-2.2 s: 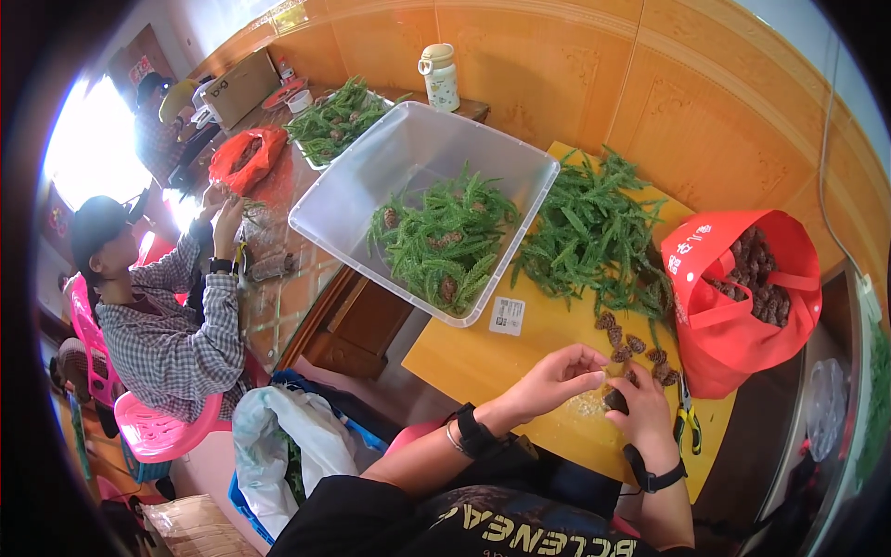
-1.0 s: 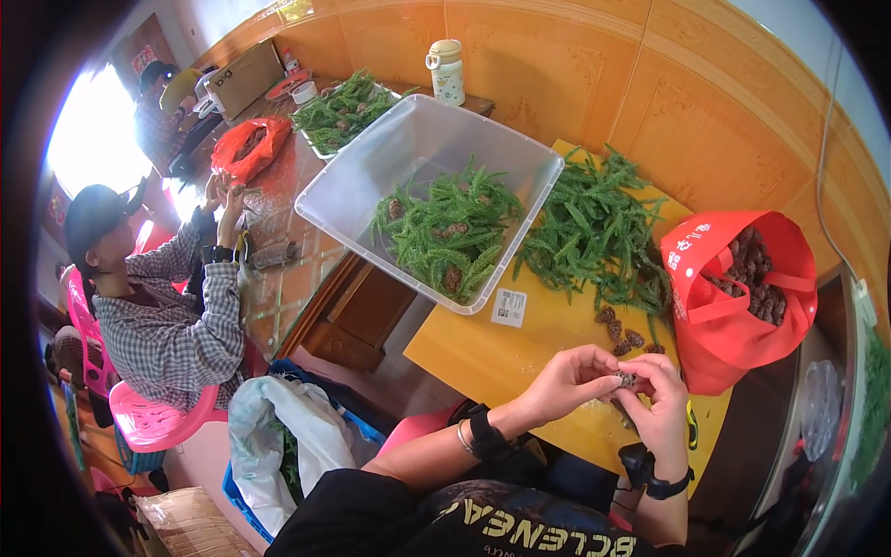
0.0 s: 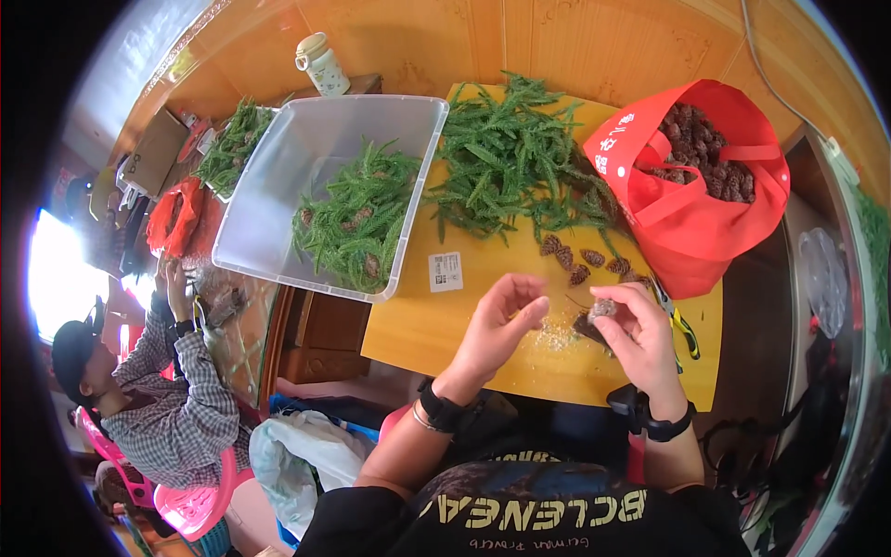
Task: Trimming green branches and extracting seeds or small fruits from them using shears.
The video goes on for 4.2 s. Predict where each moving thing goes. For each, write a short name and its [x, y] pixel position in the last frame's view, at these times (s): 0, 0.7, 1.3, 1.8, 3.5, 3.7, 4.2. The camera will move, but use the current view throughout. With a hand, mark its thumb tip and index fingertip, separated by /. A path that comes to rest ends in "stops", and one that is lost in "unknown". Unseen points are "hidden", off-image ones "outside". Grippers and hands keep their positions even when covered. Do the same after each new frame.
small brown pine cone: [603, 308] [629, 311] [629, 312] hidden hidden hidden hidden
green pine sprig: hidden hidden [551, 219] [572, 278] [581, 336] stops
left hand: [542, 302]/[544, 287] [572, 250]/[563, 228] [553, 227]/[558, 215] [559, 306]/[556, 246] [578, 349]/[573, 329] [569, 340]/[568, 322] [562, 336]/[572, 317]
right hand: [598, 323]/[596, 294] [625, 323]/[628, 301] [632, 324]/[633, 305] [608, 312]/[611, 295] [602, 328]/[603, 324] [595, 337]/[601, 319] [598, 336]/[603, 304]

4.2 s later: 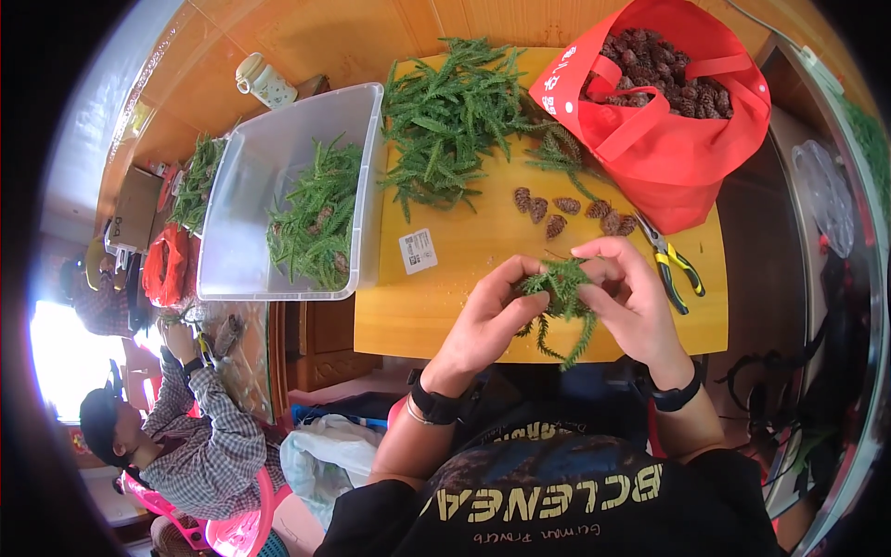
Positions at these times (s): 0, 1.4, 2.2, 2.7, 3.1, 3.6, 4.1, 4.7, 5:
green pine sprig: [560, 291] [527, 305] [550, 289] [552, 309] [551, 318] [548, 322] [533, 314] [473, 247] [475, 236]
yellow and black pliers: [668, 258] [666, 257] [631, 306] [593, 305] [584, 311] [579, 313] [564, 308] [607, 285] [687, 271]
left hand: [540, 298]/[549, 276] [507, 282]/[522, 288] [541, 313]/[535, 291] [552, 329]/[540, 306] [550, 332]/[539, 313] [544, 326]/[539, 315] [529, 315]/[525, 305] [498, 285]/[484, 249] [521, 272]/[517, 238]
right hand: [581, 291]/[579, 255] [672, 298]/[683, 269] [647, 357]/[638, 330] [616, 358]/[623, 330] [612, 362]/[619, 336] [608, 364]/[612, 336] [595, 347]/[610, 333] [632, 331]/[620, 333] [690, 310]/[703, 306]

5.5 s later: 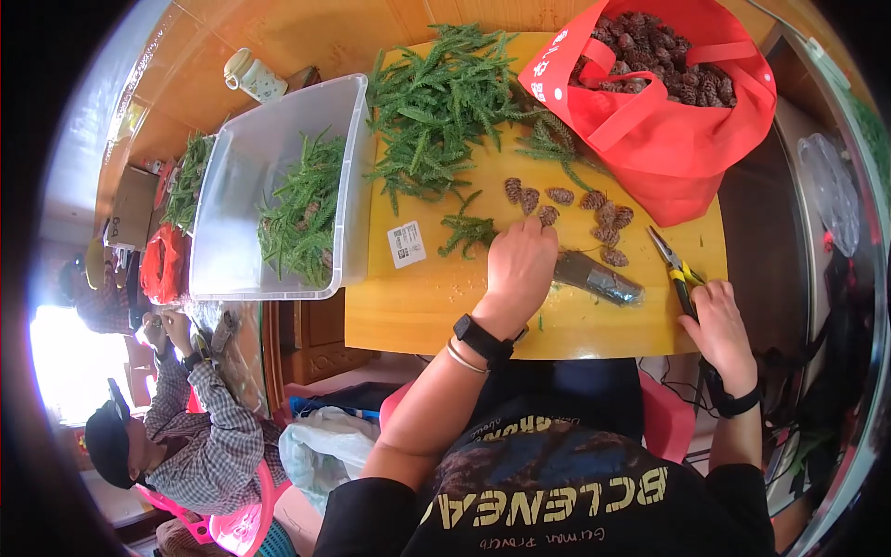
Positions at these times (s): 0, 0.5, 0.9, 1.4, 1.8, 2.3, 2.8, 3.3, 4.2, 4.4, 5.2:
small brown pine cone: [547, 214] [547, 214] [547, 214] [547, 214] [547, 214] [550, 234] [555, 261] [556, 279] [564, 274] [566, 273] [565, 285]
thin brown wire: hidden [568, 229] [559, 239] [582, 245] [608, 223] [621, 241] [594, 270] [573, 276] [582, 276] [547, 266] hidden
left hand: [538, 249]/[540, 245] [539, 244]/[534, 240] [533, 242]/[526, 239] [562, 267]/[563, 256] [548, 238]/[550, 225] [551, 225]/[552, 201] [571, 284]/[554, 242] [580, 318]/[546, 264] [561, 295]/[553, 250] [560, 286]/[553, 245] [583, 318]/[561, 261]
right hand: [688, 319]/[698, 300] [641, 270]/[650, 252] [601, 242]/[604, 233] [603, 228]/[594, 232] [640, 216]/[631, 219] [652, 239]/[644, 240] [636, 266]/[632, 251] [594, 283]/[596, 269] [592, 284]/[598, 272] [596, 277]/[601, 263] [585, 292]/[592, 277]

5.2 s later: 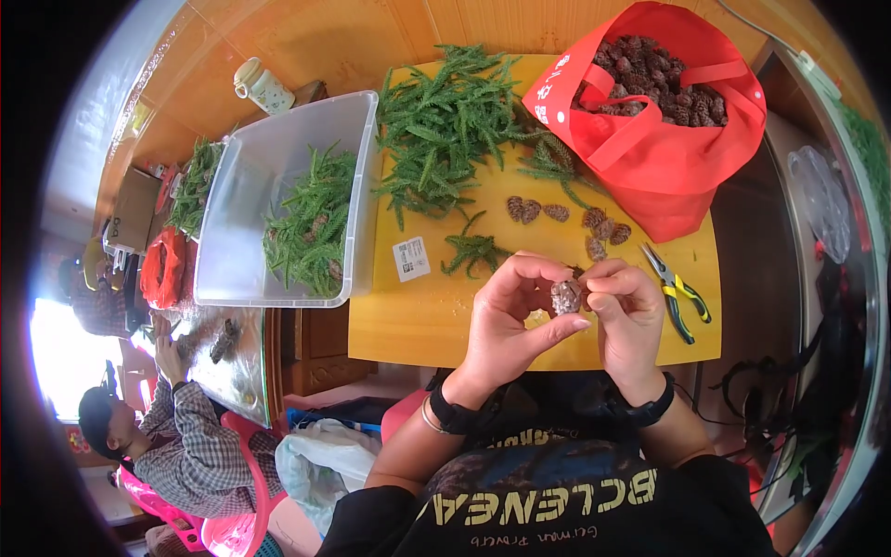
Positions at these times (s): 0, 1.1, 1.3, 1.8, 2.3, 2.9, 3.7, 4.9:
small brown pine cone: [567, 297] [568, 299] [567, 299] [562, 311] [563, 331] [564, 322] [572, 305] [569, 303]
thin brown wire: hidden hidden [541, 289] [526, 291] [535, 324] [542, 318] [547, 297] [540, 289]
left hand: [584, 327]/[563, 274] [539, 298]/[560, 277] [546, 304]/[568, 277] [548, 314]/[565, 289] [557, 346]/[573, 317] [568, 350]/[571, 305] [550, 306]/[574, 282] [557, 306]/[550, 303]
right hand: [585, 303]/[592, 289] [578, 307]/[588, 295] [577, 309]/[585, 300] [571, 320]/[579, 303] [578, 341]/[583, 306] [581, 326]/[589, 316] [598, 307]/[602, 297] [588, 314]/[580, 310]

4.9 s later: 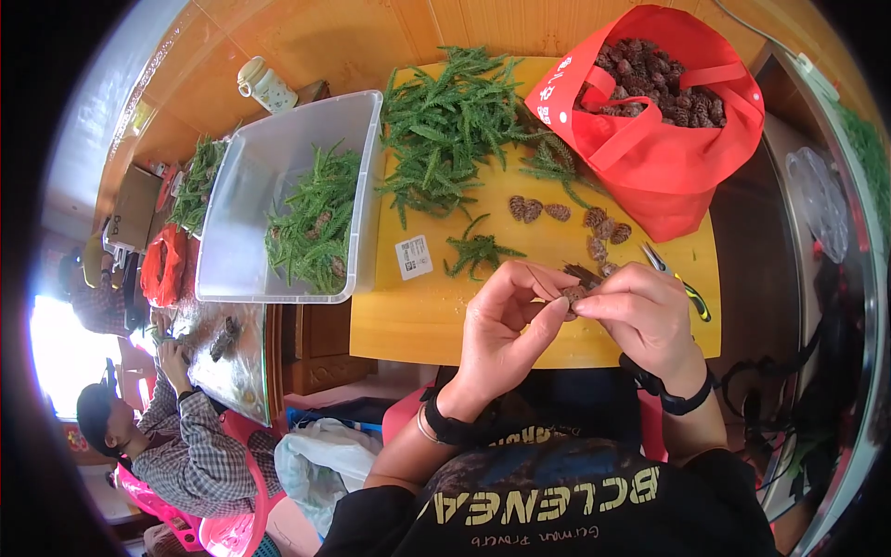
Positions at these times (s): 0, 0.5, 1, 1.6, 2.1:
small brown pine cone: [572, 299] [571, 309] [583, 304] [580, 314] [583, 320]
left hand: [561, 302]/[554, 298] [559, 300]/[555, 298] [573, 316]/[571, 307] [572, 311]/[570, 299] [575, 305]/[574, 300]

